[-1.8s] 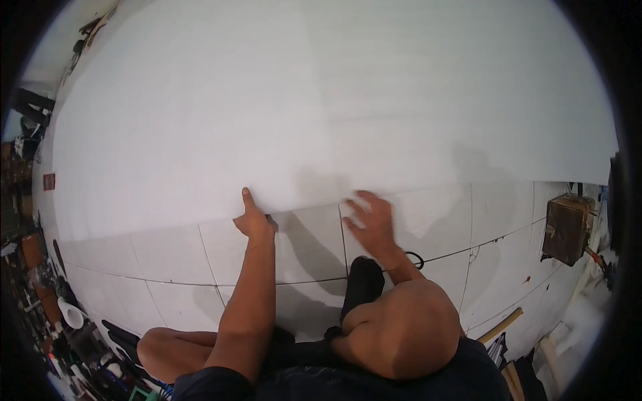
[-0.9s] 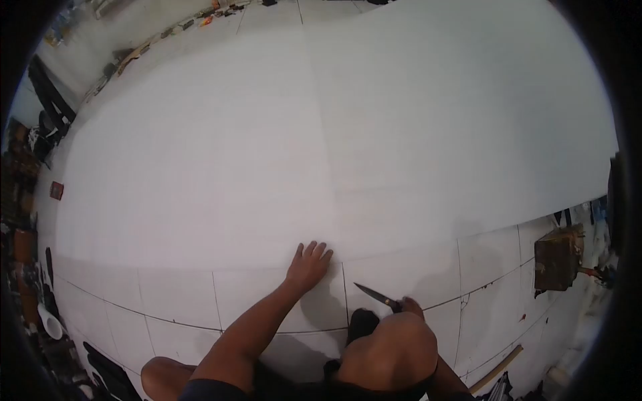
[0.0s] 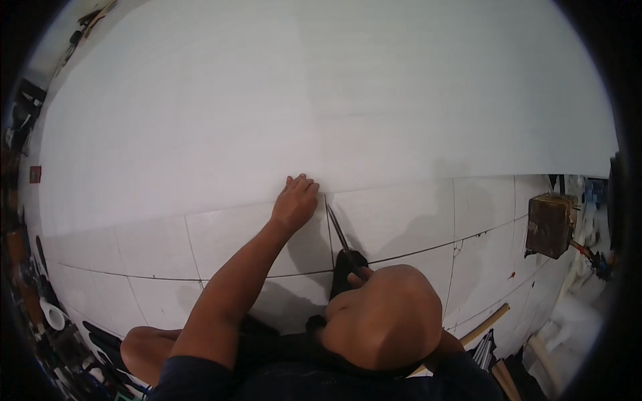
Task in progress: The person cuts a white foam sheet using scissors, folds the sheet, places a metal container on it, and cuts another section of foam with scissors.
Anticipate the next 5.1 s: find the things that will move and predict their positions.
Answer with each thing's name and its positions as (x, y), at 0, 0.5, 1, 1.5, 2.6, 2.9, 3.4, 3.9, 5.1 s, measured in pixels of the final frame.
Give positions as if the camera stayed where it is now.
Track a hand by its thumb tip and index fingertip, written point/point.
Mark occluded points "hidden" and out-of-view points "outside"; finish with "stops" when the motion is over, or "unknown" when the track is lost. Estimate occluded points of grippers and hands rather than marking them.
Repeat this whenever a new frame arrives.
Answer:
black-handled scissors: (345, 247) (334, 227) (328, 218) (324, 188) (317, 124) (313, 102) (309, 86) (302, 39) (293, 6)
left hand: (313, 197)/(315, 185) (319, 196)/(319, 186) (317, 194)/(315, 189) (310, 196)/(309, 189) (308, 199)/(307, 189) (311, 205)/(310, 189) (326, 203)/(324, 176) (326, 203)/(326, 176) (273, 44)/(260, 36)
right hand: (350, 283)/(354, 285) (323, 250)/(332, 257) (319, 242)/(327, 255) (316, 213)/(324, 224) (308, 142)/(320, 162) (305, 121)/(316, 140) (300, 112)/(313, 131) (294, 58)/(304, 77) (285, 22)/(294, 38)

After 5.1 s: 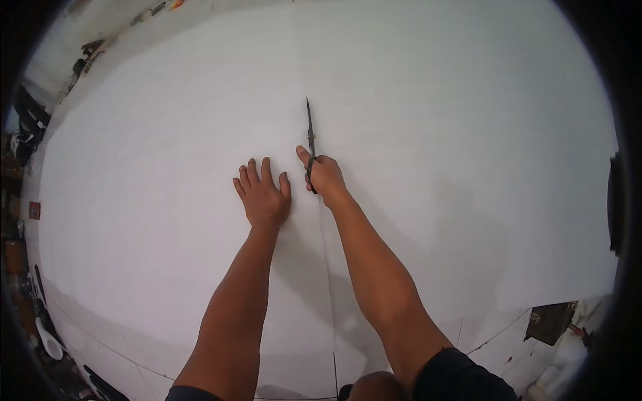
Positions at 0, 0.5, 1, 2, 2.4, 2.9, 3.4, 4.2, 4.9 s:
black-handled scissors: (311, 140) (302, 99) (298, 42) (288, 3) (287, 9) (283, 13) (368, 125) hidden hidden
left hand: (281, 176)/(264, 160) (277, 166)/(261, 149) (278, 151)/(263, 132) (280, 173)/(264, 160) (279, 193)/(262, 177) (277, 215)/(260, 199) (278, 192)/(261, 171) (276, 384)/(265, 370) outside
right hand: (298, 148)/(310, 172) (296, 128)/(305, 147) (291, 65)/(302, 81) (284, 17)/(293, 32) (282, 19)/(292, 31) (281, 21)/(287, 32) (358, 168)/(373, 163) (423, 391)/(425, 384) (376, 347)/(378, 335)

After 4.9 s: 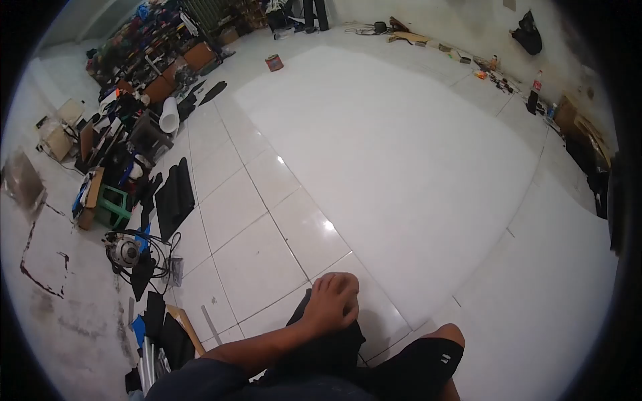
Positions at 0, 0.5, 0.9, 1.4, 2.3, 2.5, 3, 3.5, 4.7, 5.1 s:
long white foam sheet: (547, 281) (601, 276) hidden hidden outside outside outside (288, 14) (267, 15) (272, 27)
left hand: (354, 308)/(355, 287) (340, 354)/(341, 336) outside/(505, 389) unknown
right hand: (431, 347)/(436, 344) (540, 373)/(534, 374) unknown

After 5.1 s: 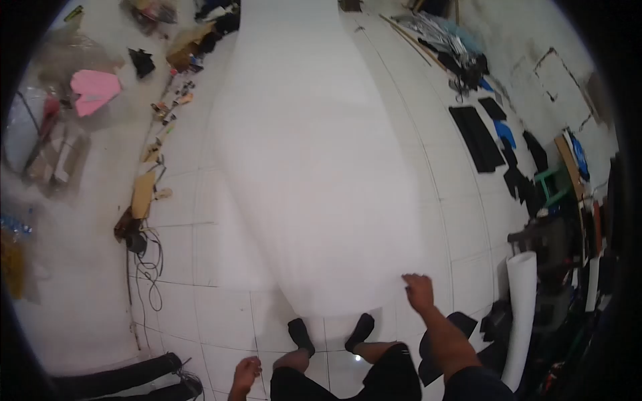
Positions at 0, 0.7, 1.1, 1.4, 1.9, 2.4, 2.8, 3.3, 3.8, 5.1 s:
long white foam sheet: (311, 150) (324, 210) (312, 197) (305, 202) (317, 210) (310, 222) (308, 232) (306, 233) (340, 208) (325, 219)
worn red metal can: (327, 271) (327, 271) (327, 271) (327, 271) (327, 271) (328, 275) (334, 302) (334, 302) (340, 282) (340, 282)
left hand: (254, 359)/(257, 359) (277, 271)/(297, 269) (256, 263)/(239, 260) (260, 272)/(251, 271) (277, 267)/(274, 277) (277, 269)/(277, 279) (279, 269)/(279, 281) (281, 271)/(279, 282) (283, 257)/(280, 269) (297, 274)/(291, 270)
right hand: (409, 288)/(405, 277) (407, 260)/(406, 253) (389, 259)/(385, 251) (390, 257)/(393, 254) (337, 276)/(340, 262) (326, 281)/(330, 276) (331, 306)/(335, 301) (333, 309)/(336, 302) (419, 245)/(422, 246) (420, 239)/(431, 237)

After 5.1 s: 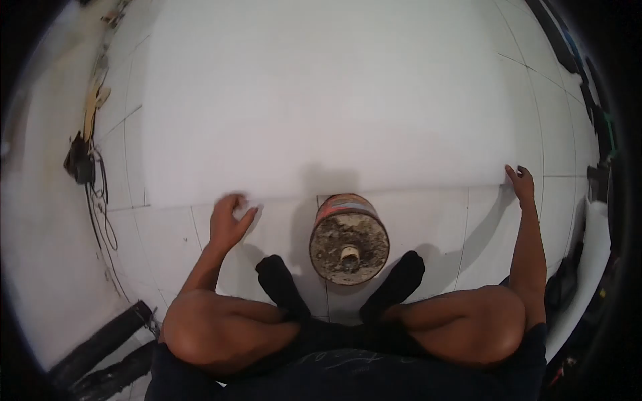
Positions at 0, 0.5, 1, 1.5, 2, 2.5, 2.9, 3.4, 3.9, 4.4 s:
long white foam sheet: (326, 90) (315, 88) outside stops
worn red metal can: (348, 241) (348, 241) (348, 241) (347, 238) (342, 227) (338, 209) stops
left hand: (253, 210)/(243, 200) (257, 202)/(253, 178) (254, 202)/(248, 179) (252, 200)/(245, 177) (262, 249)/(256, 222) outside/(343, 390) outside unknown
right hand: (506, 166)/(519, 167) (507, 163)/(521, 163) (371, 244)/(373, 207) (343, 262)/(347, 249) (335, 252)/(344, 239) outside outside unknown

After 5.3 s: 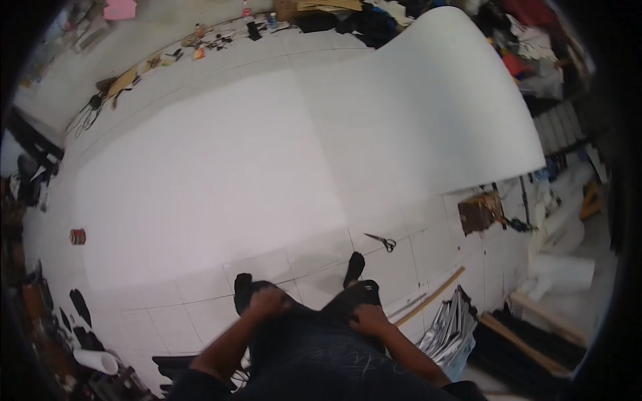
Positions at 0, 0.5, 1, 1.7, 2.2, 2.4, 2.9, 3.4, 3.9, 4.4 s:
black-handled scissors: (382, 241) (382, 241) (382, 241) (375, 240) (360, 242) (355, 238) (352, 236) (350, 227) (345, 212) (343, 205)
left hand: (287, 308)/(282, 299) (359, 338)/(360, 337) (340, 230)/(342, 222) (345, 228)/(345, 224) stops
right hand: (350, 319)/(353, 313) (397, 290)/(395, 291) (392, 250)/(392, 243) (383, 252)/(384, 246) (361, 255)/(362, 258) (356, 249)/(357, 253) (352, 245)/(355, 250) (349, 237)/(352, 241) (344, 221)/(347, 226) (341, 210)/(345, 216)

